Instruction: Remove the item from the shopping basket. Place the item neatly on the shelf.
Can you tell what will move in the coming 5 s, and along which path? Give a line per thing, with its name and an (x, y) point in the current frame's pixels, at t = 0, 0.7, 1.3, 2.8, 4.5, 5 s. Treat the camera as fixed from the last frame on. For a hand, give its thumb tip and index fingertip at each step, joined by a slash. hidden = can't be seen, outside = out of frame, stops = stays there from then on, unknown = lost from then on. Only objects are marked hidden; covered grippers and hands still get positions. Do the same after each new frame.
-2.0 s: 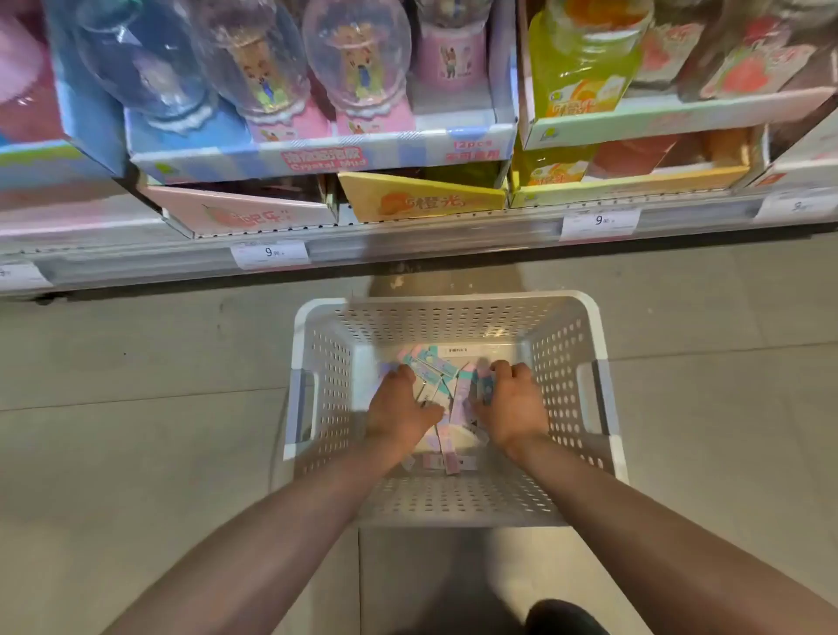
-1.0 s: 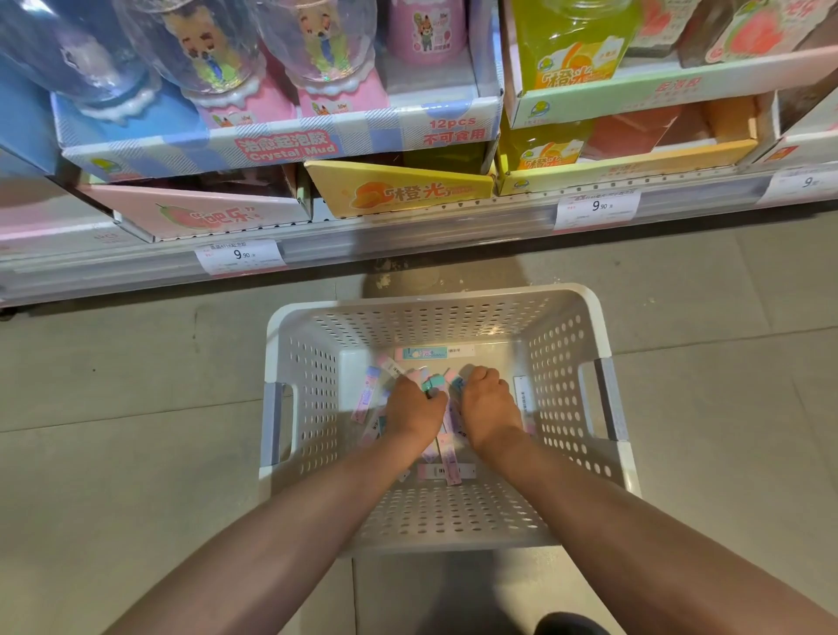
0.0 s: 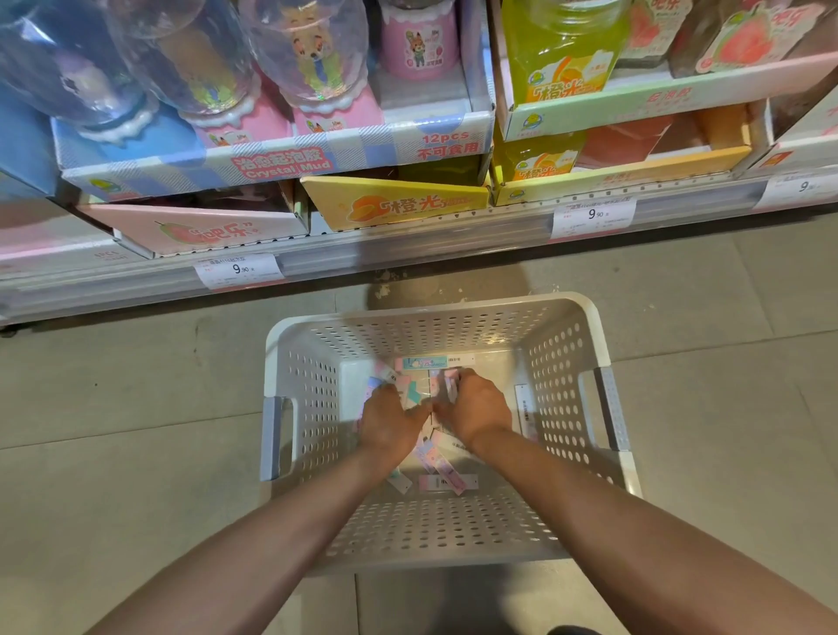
bunch of pastel pencil lead cases: (411, 391) (393, 381) hidden hidden hidden hidden
right hand: (429, 399)/(450, 378) (429, 397)/(450, 411) unknown

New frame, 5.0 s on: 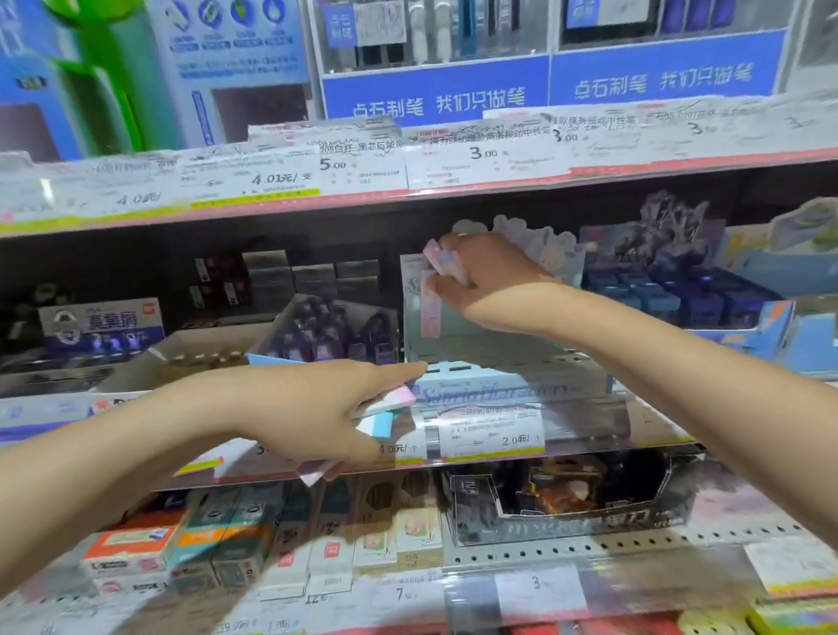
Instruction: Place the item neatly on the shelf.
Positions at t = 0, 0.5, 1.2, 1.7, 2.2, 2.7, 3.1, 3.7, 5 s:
bunch of pastel pencil lead cases: (375, 414) (370, 412) (368, 413) (367, 414) (370, 407) (367, 311) (380, 311) (361, 359) (359, 404)
bunch of pastel pencil lead cases: (449, 263) (435, 267) (422, 283) (431, 303) (448, 293) (452, 300) (460, 310) (479, 266) (456, 281)
pink pencil lead case: (431, 306) (419, 313) (422, 324) (421, 327) (421, 327) (421, 327) (421, 327) (421, 327) hidden
blue lead case with pink cap: hidden hidden hidden hidden hidden hidden (435, 340) (443, 302) (421, 310)
left hand: (403, 442)/(438, 355) (393, 444)/(438, 359) (378, 440)/(436, 355) (387, 444)/(434, 360) (392, 436)/(440, 362) (418, 297)/(395, 332) (418, 300)/(403, 344) (391, 367)/(415, 347) (391, 431)/(444, 365)
right hand: (423, 273)/(433, 267) (410, 277)/(424, 279) (416, 295)/(435, 296) (415, 306)/(411, 280) (419, 315)/(427, 311) (406, 318)/(424, 294) (410, 329)/(467, 346) (436, 280)/(427, 255) (415, 294)/(412, 277)

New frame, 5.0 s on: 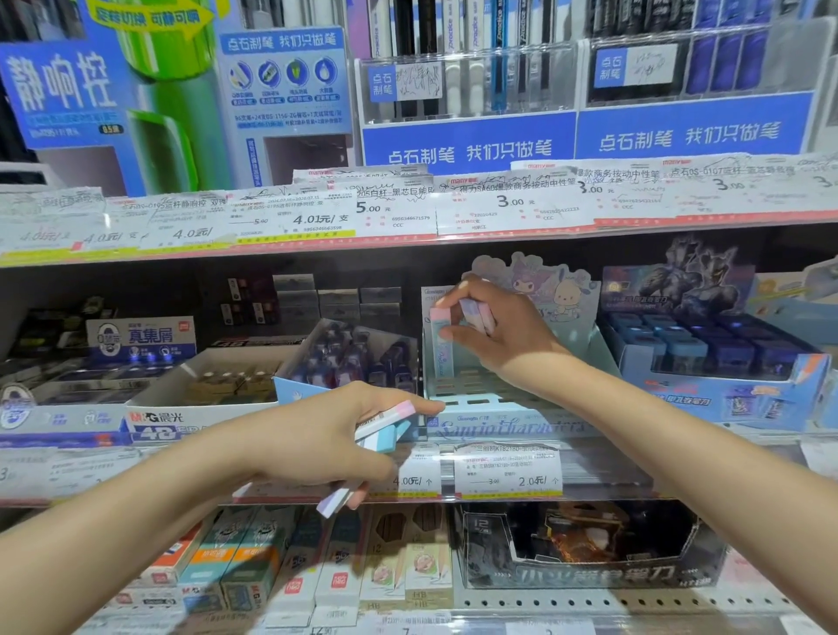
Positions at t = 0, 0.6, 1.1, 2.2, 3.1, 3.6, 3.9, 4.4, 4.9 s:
bunch of pastel pencil lead cases: (377, 433) (377, 435) (412, 366) (409, 373) (390, 425) (388, 425) (387, 428) (408, 378) (415, 366)
bunch of pastel pencil lead cases: (478, 316) (481, 334) (489, 326) (499, 338) (483, 323) (484, 333) (480, 334) (493, 328) hidden
blue lead case with pink cap: (443, 343) (444, 361) hidden hidden hidden hidden hidden hidden hidden
left hand: (407, 463)/(463, 400) (409, 460)/(459, 398) (481, 378)/(447, 391) (444, 384)/(437, 396) (405, 447)/(456, 403) (411, 449)/(463, 404) (402, 450)/(459, 399) (460, 387)/(442, 389) (468, 375)/(450, 386)
right hand: (437, 327)/(435, 310) (455, 342)/(436, 339) (436, 327)/(513, 372) (436, 331)/(435, 331) (435, 334)/(438, 313) (442, 346)/(431, 332) (442, 349)/(434, 341) (451, 290)/(461, 313) (429, 303)/(430, 317)

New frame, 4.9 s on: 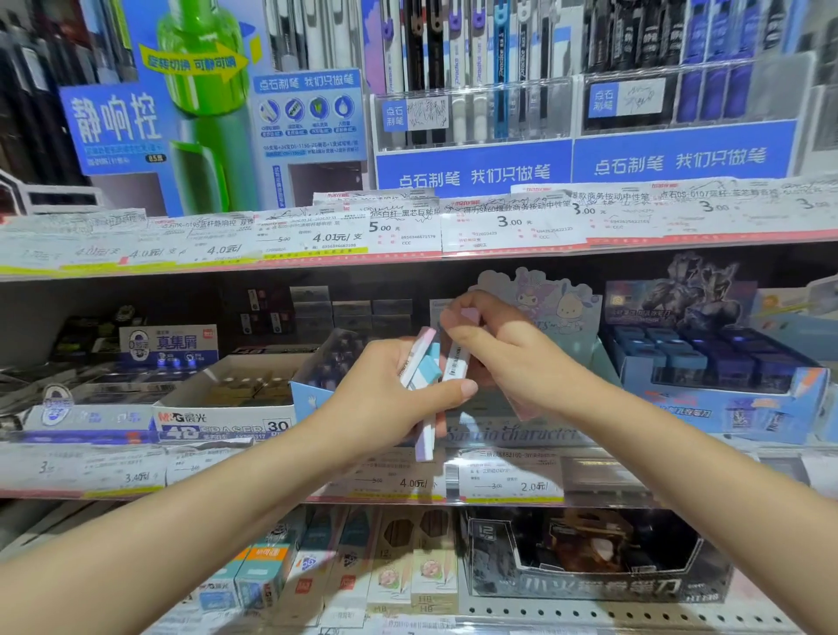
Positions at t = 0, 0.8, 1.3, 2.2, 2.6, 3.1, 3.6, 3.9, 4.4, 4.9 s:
bunch of pastel pencil lead cases: (422, 373) (407, 435) (403, 436) (400, 435) (427, 395) (442, 412) (420, 388) (405, 424) (402, 434) (397, 435)
blue lead case with pink cap: (460, 350) (471, 350) (451, 366) (450, 372) hidden hidden hidden hidden hidden hidden
pink lead case with purple cap: hidden (505, 326) (486, 343) (492, 341) (491, 384) (476, 377) (442, 354) (457, 359) (451, 372) (450, 372)
left hand: (472, 382)/(454, 392) (432, 450)/(458, 413) (425, 453)/(458, 415) (426, 453)/(459, 410) (493, 417)/(457, 404) (485, 403)/(477, 418) (467, 392)/(456, 395) (423, 438)/(447, 412) (423, 454)/(441, 424) (415, 456)/(451, 416)
right hand: (436, 314)/(437, 327) (443, 340)/(448, 312) (429, 361)/(427, 332) (438, 347)/(426, 333) (451, 320)/(419, 336) (450, 312)/(427, 310) (438, 349)/(437, 314) (458, 349)/(450, 317) (452, 363)/(448, 336) (474, 379)/(442, 362)

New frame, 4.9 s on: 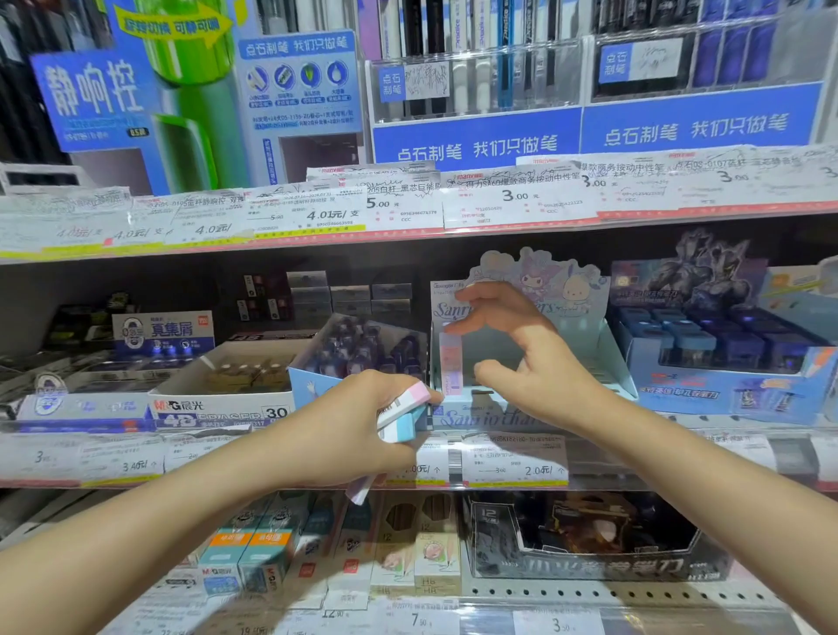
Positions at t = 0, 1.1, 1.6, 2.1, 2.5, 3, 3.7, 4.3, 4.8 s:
bunch of pastel pencil lead cases: (398, 420) (418, 411) (414, 425) (407, 428) (404, 427) (399, 430) (405, 402) (407, 410) (425, 395)
blue lead case with pink cap: hidden (427, 362) (479, 317) (487, 320) (478, 332) (477, 340) hidden hidden hidden
purple lead case with teal cap: hidden hidden hidden hidden hidden hidden (419, 395) (442, 375) (469, 321)
left hand: (417, 441)/(453, 401) (467, 432)/(454, 400) (452, 418)/(473, 403) (429, 433)/(481, 386) (418, 435)/(480, 400) (413, 440)/(479, 396) (456, 384)/(466, 384) (462, 358)/(481, 392) (473, 355)/(475, 386)
right hand: (476, 362)/(443, 345) (429, 319)/(410, 340) (491, 266)/(480, 269) (484, 306)/(470, 271) (472, 319)/(478, 303) (492, 288)/(477, 316) (443, 346)/(432, 337) (455, 336)/(456, 340) (461, 321)/(460, 266)

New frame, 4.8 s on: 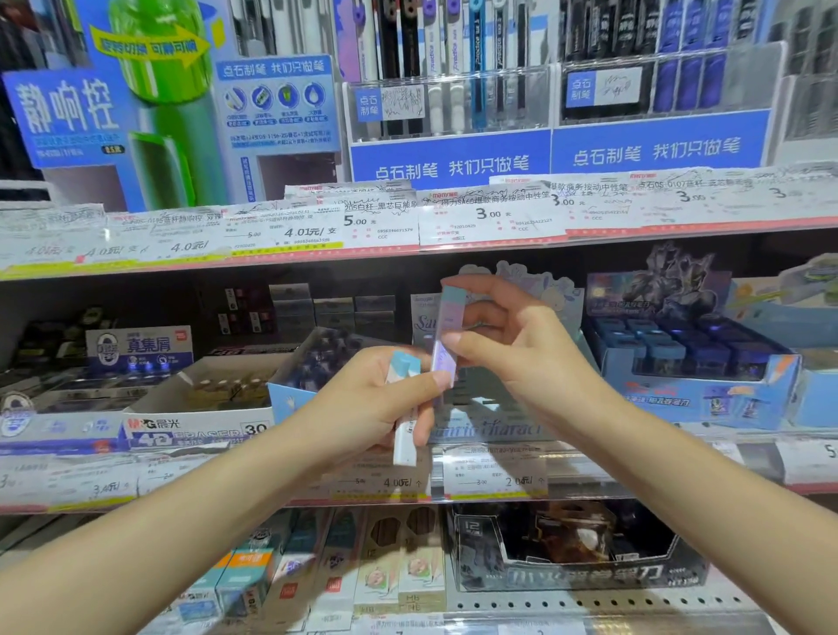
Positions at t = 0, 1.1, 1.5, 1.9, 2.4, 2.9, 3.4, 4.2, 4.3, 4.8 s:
bunch of pastel pencil lead cases: (405, 408) (376, 459) (387, 445) (407, 434) hidden hidden hidden hidden hidden hidden
purple lead case with teal cap: (448, 335) (458, 360) (458, 361) hidden hidden hidden hidden hidden hidden hidden
purple lead case with teal cap: hidden hidden hidden hidden (432, 394) (453, 341) (462, 353) (459, 351) hidden hidden
white-backed lead case with teal cap: hidden hidden hidden hidden (378, 391) (373, 372) (400, 397) (402, 382) (405, 371) (432, 362)
left hand: (452, 369)/(454, 399) (408, 456)/(466, 409) (440, 430)/(465, 391) (467, 416)/(465, 396) (443, 415)/(422, 420) (416, 362)/(423, 373) (386, 398)/(434, 340) (402, 388)/(446, 343) (412, 375)/(444, 356) (470, 402)/(439, 350)
right hand: (440, 335)/(438, 281) (485, 335)/(450, 339) (490, 342)/(440, 313) (417, 390)/(415, 390) (455, 353)/(434, 343) (454, 329)/(454, 295) (458, 339)/(459, 316) (441, 350)/(426, 328) (418, 360)/(416, 339) (451, 342)/(443, 323)

